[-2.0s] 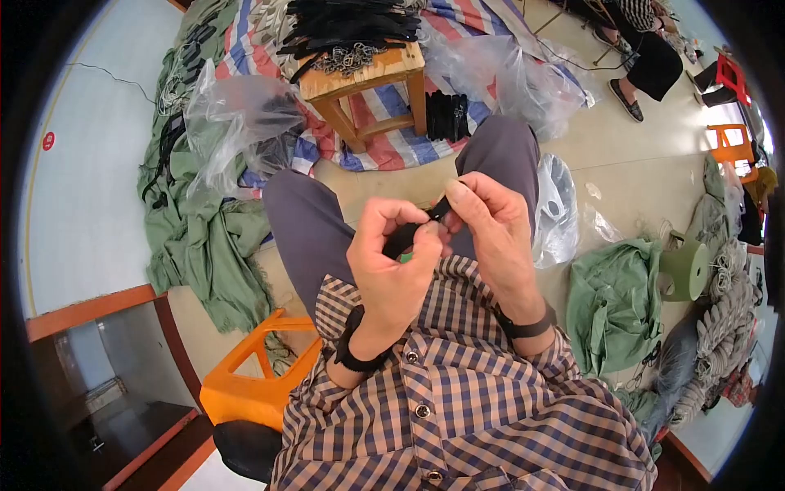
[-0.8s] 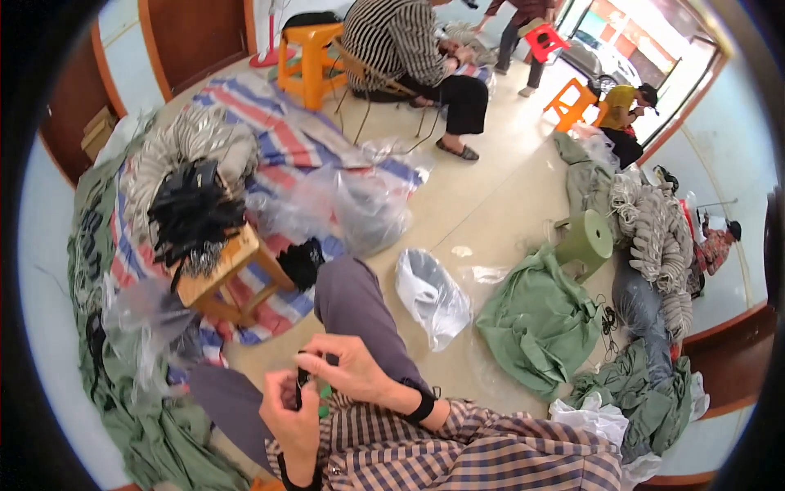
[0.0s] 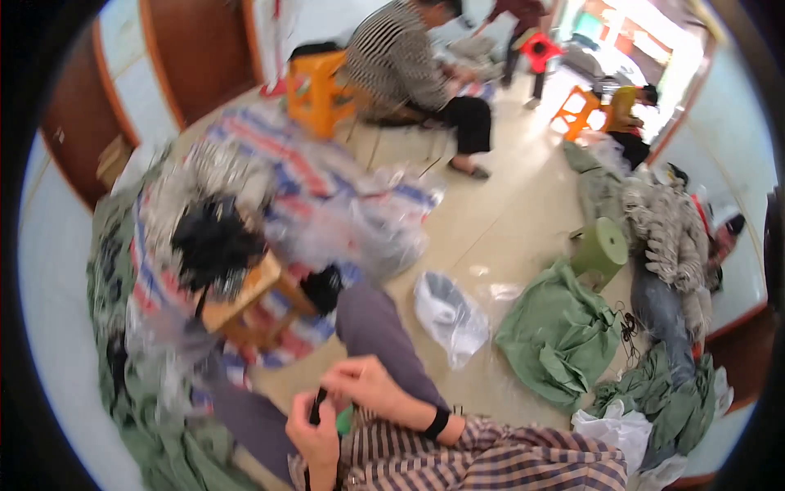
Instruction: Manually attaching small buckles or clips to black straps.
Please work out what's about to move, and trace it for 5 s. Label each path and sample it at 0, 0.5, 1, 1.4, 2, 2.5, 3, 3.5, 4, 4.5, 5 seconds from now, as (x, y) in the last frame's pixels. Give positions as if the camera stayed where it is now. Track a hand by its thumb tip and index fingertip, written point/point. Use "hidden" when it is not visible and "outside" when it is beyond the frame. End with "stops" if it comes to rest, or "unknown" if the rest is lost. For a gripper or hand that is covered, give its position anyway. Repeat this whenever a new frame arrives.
black strap with small metal buckle: (319, 401) (321, 388) (323, 391) (321, 392) (318, 424) (315, 425) (319, 417) (311, 413) (305, 428) (286, 421) hidden
left hand: (324, 401)/(318, 396) (323, 392)/(310, 379) (324, 393)/(317, 388) (328, 388)/(318, 373) (306, 426)/(306, 398) (302, 401)/(315, 405) (301, 400)/(320, 414) (318, 408)/(306, 397) (316, 418)/(306, 414) (293, 408)/(291, 403) (433, 354)/(422, 349)
right hand: (326, 380)/(329, 390) (332, 363)/(328, 370) (337, 360)/(333, 372) (338, 376)/(333, 374) (320, 402)/(316, 398) (318, 397)/(316, 394) (318, 402)/(316, 394) (315, 396)/(318, 389) (312, 410)/(311, 407) (310, 406)/(312, 397) outside

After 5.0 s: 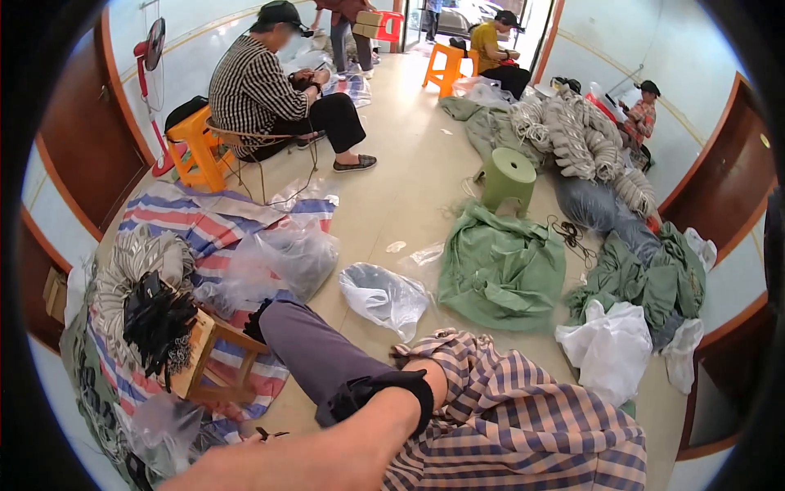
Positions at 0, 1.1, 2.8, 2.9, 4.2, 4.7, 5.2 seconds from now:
black strap with small metal buckle: hidden (256, 451) (266, 437) (266, 436) (269, 434) stops
left hand: (336, 338)/(329, 338) (263, 444)/(246, 441) (270, 439)/(262, 439) (270, 439)/(263, 440) (272, 437)/(264, 436) (273, 433)/(268, 431) (272, 434)/(266, 425)
right hand: outside (265, 440)/(240, 414) (270, 413)/(269, 421) (270, 413)/(269, 420) (279, 427)/(273, 422) (279, 419)/(271, 411) (283, 421)/(271, 415)

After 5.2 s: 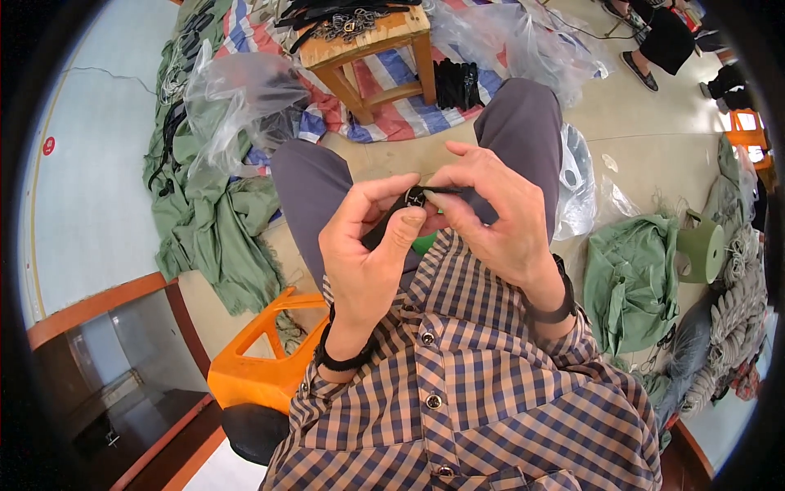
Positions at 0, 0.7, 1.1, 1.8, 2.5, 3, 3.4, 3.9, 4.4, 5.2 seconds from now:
black strap with small metal buckle: (412, 199) (414, 209) (417, 212) (411, 218) (413, 211) (423, 204) (419, 210) (410, 198) (404, 204) (379, 203)
left hand: (417, 203)/(413, 180) (433, 216)/(407, 198) (433, 217)/(403, 204) (432, 222)/(403, 212) (414, 217)/(411, 204) (425, 210)/(424, 196) (432, 216)/(423, 198) (405, 212)/(408, 193) (414, 212)/(399, 191) (391, 196)/(381, 190)
right hand: (439, 197)/(439, 178) (438, 201)/(434, 186) (437, 209)/(434, 193) (443, 211)/(434, 201) (435, 187)/(430, 182) (436, 198)/(434, 187) (434, 182)/(435, 180) (430, 191)/(433, 183) (425, 193)/(427, 180) (406, 186)/(404, 175)

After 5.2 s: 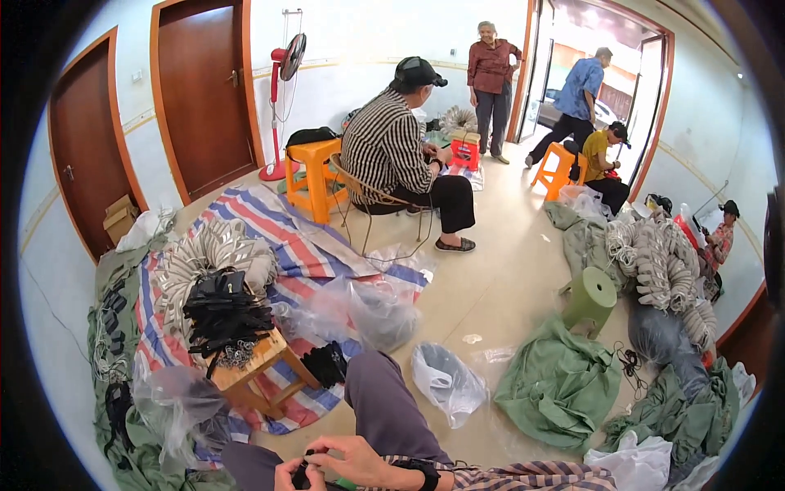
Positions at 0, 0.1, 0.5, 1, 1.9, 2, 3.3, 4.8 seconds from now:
black strap with small metal buckle: (303, 470) (305, 471) (300, 471) (298, 484) (311, 468) (311, 468) (314, 462) (318, 461)

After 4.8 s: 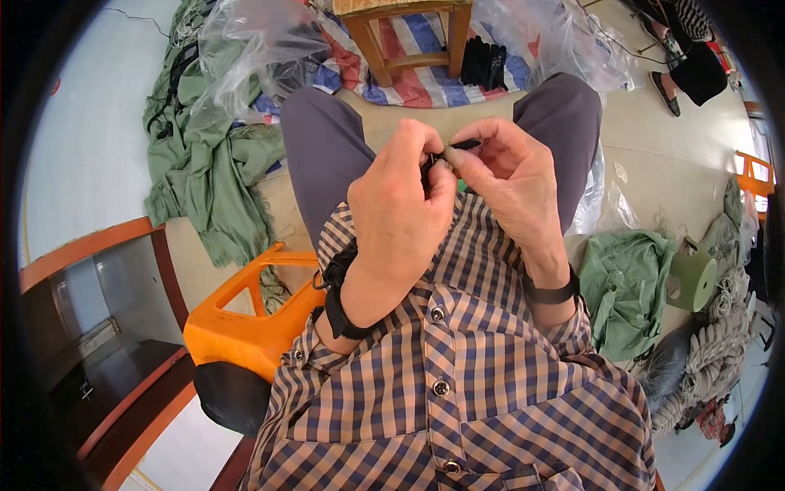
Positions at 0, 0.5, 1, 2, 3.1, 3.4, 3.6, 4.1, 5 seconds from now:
black strap with small metal buckle: (435, 157) (439, 167) (448, 170) (452, 159) (442, 167) (439, 166) (437, 166) (441, 171) (434, 186)
left hand: (434, 162)/(430, 147) (442, 174)/(439, 156) (444, 172)/(439, 167) (447, 164)/(435, 156) (437, 170)/(427, 165) (435, 167)/(428, 162) (433, 167)/(425, 164) (436, 170)/(425, 167) (421, 182)/(422, 167)
right hand: (456, 157)/(455, 141) (463, 159)/(463, 142) (472, 154)/(464, 142) (466, 155)/(460, 134) (464, 165)/(454, 145) (461, 165)/(453, 143) (461, 165)/(452, 145) (464, 170)/(455, 150) (457, 197)/(461, 181)

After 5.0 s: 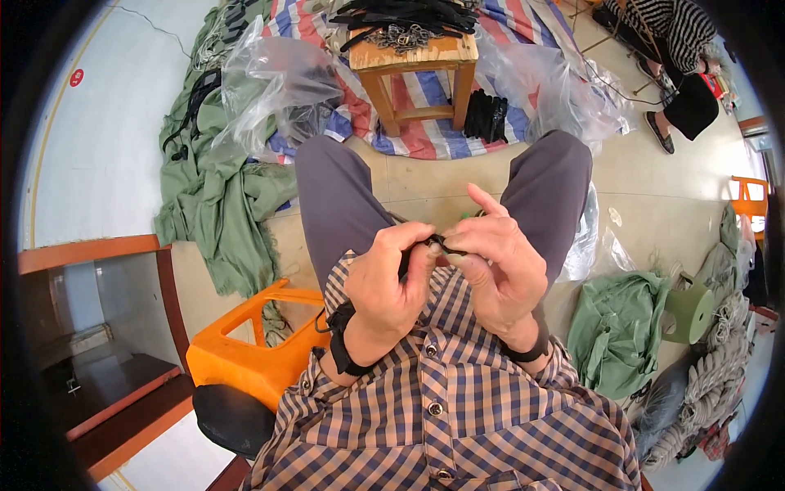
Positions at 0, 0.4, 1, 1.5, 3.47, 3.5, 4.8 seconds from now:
black strap with small metal buckle: (433, 242) (437, 229) (435, 230) (451, 204) (461, 209) (462, 209) (468, 205)
left hand: (422, 237)/(424, 225) (436, 233)/(434, 220) (439, 235)/(439, 221) (462, 207)/(453, 188) (449, 217)/(453, 205) (452, 216)/(450, 204) (460, 219)/(453, 201)
right hand: (452, 252)/(456, 239) (458, 225)/(456, 216) (473, 198)/(460, 206) (473, 190)/(477, 178) (479, 197)/(475, 190) (480, 196)/(478, 188) (493, 191)/(484, 184)

